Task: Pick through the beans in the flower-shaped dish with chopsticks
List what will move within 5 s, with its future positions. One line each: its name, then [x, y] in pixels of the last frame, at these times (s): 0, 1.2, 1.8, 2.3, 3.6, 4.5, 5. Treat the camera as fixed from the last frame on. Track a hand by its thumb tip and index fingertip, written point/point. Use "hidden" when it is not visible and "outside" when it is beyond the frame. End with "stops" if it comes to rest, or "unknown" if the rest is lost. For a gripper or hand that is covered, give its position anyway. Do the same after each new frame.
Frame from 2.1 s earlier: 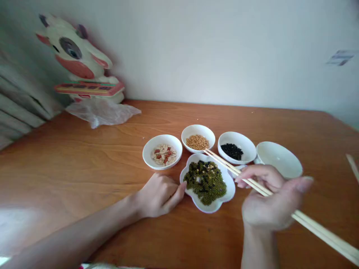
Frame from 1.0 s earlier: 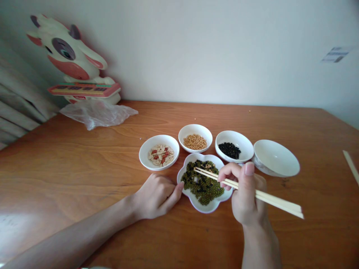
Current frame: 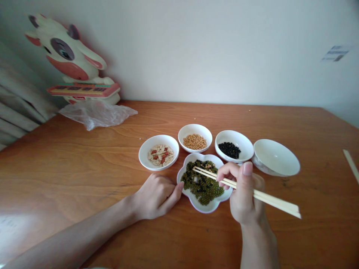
pair of wooden chopsticks: [240, 188] [270, 191] [256, 186] [263, 181] [255, 189] [254, 189] [268, 183]
right hand: [246, 166]/[219, 187] [293, 172]/[244, 186] [265, 166]/[233, 183] [357, 193]/[257, 180] [262, 170]/[231, 190] [261, 169]/[230, 189] outside/[266, 185]

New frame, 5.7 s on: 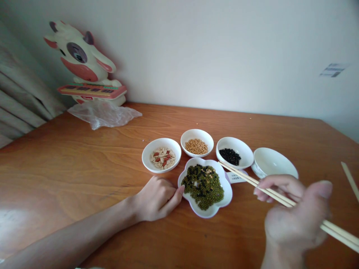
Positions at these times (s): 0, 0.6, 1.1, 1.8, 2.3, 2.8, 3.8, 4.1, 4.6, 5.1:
pair of wooden chopsticks: [278, 197] [273, 201] [267, 204] [271, 206] [263, 198] [266, 198] [259, 194] [263, 197] [260, 195] [259, 196]
right hand: [332, 186]/[261, 188] [279, 177]/[243, 196] [266, 177]/[239, 202] [274, 179]/[240, 197] [268, 175]/[238, 189] [272, 176]/[239, 189] [263, 172]/[236, 188] [269, 174]/[237, 188] [267, 174]/[236, 189] [264, 173]/[236, 189]

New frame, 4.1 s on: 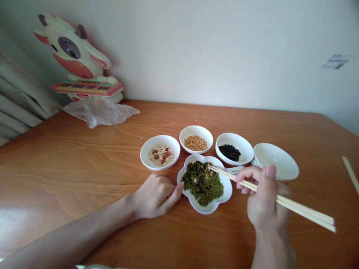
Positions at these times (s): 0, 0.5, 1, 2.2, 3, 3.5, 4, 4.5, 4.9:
pair of wooden chopsticks: [263, 192] [260, 191] [259, 191] [260, 180] [262, 191] stops
right hand: [269, 169]/[237, 184] [267, 169]/[235, 185] [264, 169]/[236, 185] [294, 162]/[237, 166] [263, 168]/[236, 184] [270, 168]/[238, 185] [266, 168]/[238, 185] stops

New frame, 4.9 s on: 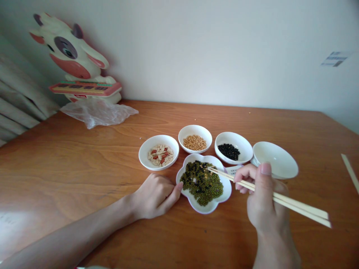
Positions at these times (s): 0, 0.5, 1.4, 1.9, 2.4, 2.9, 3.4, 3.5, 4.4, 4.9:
pair of wooden chopsticks: [260, 191] [260, 190] [258, 190] [259, 189] [274, 196] [250, 187] stops
right hand: [264, 168]/[236, 186] [266, 167]/[236, 183] [261, 167]/[235, 185] [262, 167]/[235, 184] [295, 176]/[243, 182] [263, 168]/[228, 181] [259, 167]/[227, 180] [258, 166]/[227, 180] [261, 170]/[229, 183] [258, 166]/[228, 182]

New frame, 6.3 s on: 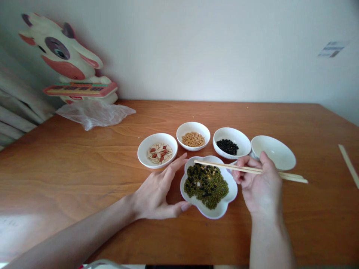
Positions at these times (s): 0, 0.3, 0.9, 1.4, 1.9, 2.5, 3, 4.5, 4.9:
pair of wooden chopsticks: [248, 170] [271, 177] [258, 180] [249, 177] [273, 183] [277, 184] [286, 183] [303, 186] [292, 196]
flower-shaped dish of mixed beans: [208, 187] [209, 187] [206, 198] [204, 204] [203, 202] [204, 209] [212, 217] [225, 206] [221, 199]
left hand: [189, 207]/[188, 161] [183, 190]/[193, 169] [180, 187]/[184, 175] [177, 187]/[178, 184] [175, 187]/[173, 186] [179, 188]/[169, 199] [183, 191]/[202, 187] [183, 194]/[183, 194] [180, 190]/[177, 192]
right hand: [271, 148]/[244, 170] [288, 153]/[249, 171] [265, 156]/[233, 179] [255, 156]/[228, 182] [289, 158]/[251, 177] [303, 160]/[259, 179] [320, 162]/[280, 179] [345, 170]/[305, 184] [307, 164]/[275, 203]

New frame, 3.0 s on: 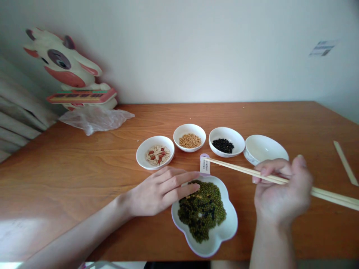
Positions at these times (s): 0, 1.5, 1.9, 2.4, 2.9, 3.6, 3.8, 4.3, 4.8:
pair of wooden chopsticks: [274, 179] [290, 182] [277, 191] [268, 193] [292, 202] [265, 186] [283, 193] [269, 186] [290, 197]
flower-shaped dish of mixed beans: [204, 213] [217, 203] [213, 196] [212, 196] [213, 197] [213, 200] [214, 201] [212, 206] [213, 203]
left hand: [179, 190]/[197, 185] [180, 193]/[180, 193] [177, 190]/[174, 191] [176, 191]/[174, 193] [176, 192]/[173, 192] [176, 193]/[174, 194] [175, 193]/[174, 195] [175, 194]/[181, 193] [181, 194]/[183, 195]
right hand: [303, 158]/[268, 175] [327, 165]/[290, 180] [289, 160]/[263, 198] [265, 163]/[248, 199] [311, 169]/[282, 208] [259, 163]/[244, 192] [283, 164]/[252, 193] [268, 161]/[245, 187] [276, 173]/[266, 202]

